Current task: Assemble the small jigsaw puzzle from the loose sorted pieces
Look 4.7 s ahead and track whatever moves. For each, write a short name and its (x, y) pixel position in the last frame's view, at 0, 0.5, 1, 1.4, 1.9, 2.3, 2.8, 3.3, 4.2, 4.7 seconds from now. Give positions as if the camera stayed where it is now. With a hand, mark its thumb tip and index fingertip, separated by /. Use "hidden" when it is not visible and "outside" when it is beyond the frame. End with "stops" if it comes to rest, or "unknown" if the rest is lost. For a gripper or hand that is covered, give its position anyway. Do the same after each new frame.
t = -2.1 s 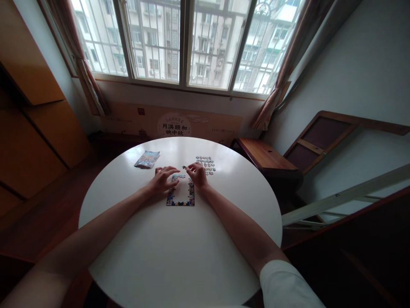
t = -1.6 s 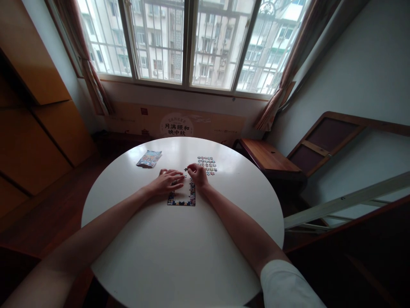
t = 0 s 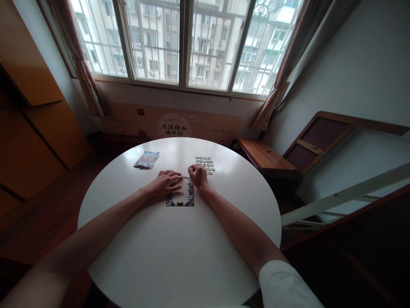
left hand: (181, 187)/(185, 179) (181, 188)/(185, 178) (181, 188)/(186, 178) (182, 187)/(187, 178) (182, 188)/(187, 178) (182, 189)/(186, 178) (182, 189)/(186, 178) (182, 188)/(187, 178) (181, 184)/(183, 177) (172, 174)/(175, 174)

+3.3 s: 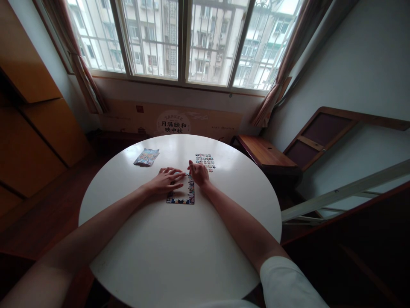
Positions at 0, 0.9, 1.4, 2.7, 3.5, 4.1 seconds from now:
left hand: (182, 185)/(187, 175) (182, 181)/(183, 174) (172, 171)/(176, 171) (172, 198)/(178, 174) (170, 199)/(176, 173) (170, 196)/(176, 171)
right hand: (189, 161)/(186, 171) (186, 163)/(184, 173) (190, 160)/(187, 171) (187, 201)/(189, 176) (187, 202)/(187, 181) (187, 199)/(187, 179)

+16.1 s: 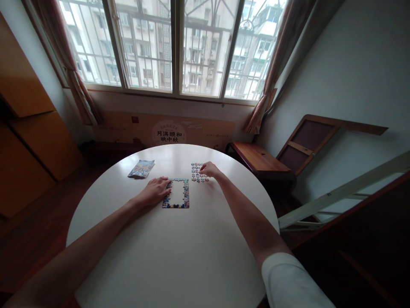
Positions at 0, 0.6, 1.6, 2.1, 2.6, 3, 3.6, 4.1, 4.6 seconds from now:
small dark jigsaw piece: hidden (198, 175) (198, 175) (198, 174) (194, 165) (181, 174) (177, 181) stops
right hand: (199, 174)/(200, 173) (197, 176)/(199, 174) (197, 178)/(198, 176) (197, 178)/(198, 176) (192, 170)/(194, 167) (181, 173)/(183, 172) (181, 181)/(180, 180) stops

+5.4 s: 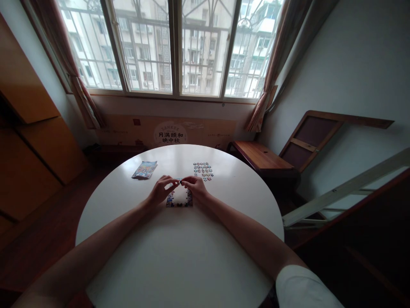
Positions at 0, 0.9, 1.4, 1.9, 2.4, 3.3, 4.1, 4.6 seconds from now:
small dark jigsaw piece: (179, 181) (180, 182) (176, 182) (184, 182) (182, 182) (183, 185) (180, 193) (184, 197)
left hand: (178, 185)/(180, 182) (175, 183)/(174, 181) (177, 185)/(177, 183) (168, 178)/(167, 180) (167, 179)/(166, 181) (167, 179)/(167, 181) (168, 180)/(169, 182) (170, 180)/(170, 182)
right hand: (181, 182)/(181, 181) (182, 185)/(177, 181) (180, 187)/(174, 182) (182, 182)/(183, 178) (182, 183)/(181, 179) (184, 184)/(182, 182) (180, 191)/(178, 190) (182, 196)/(181, 195)

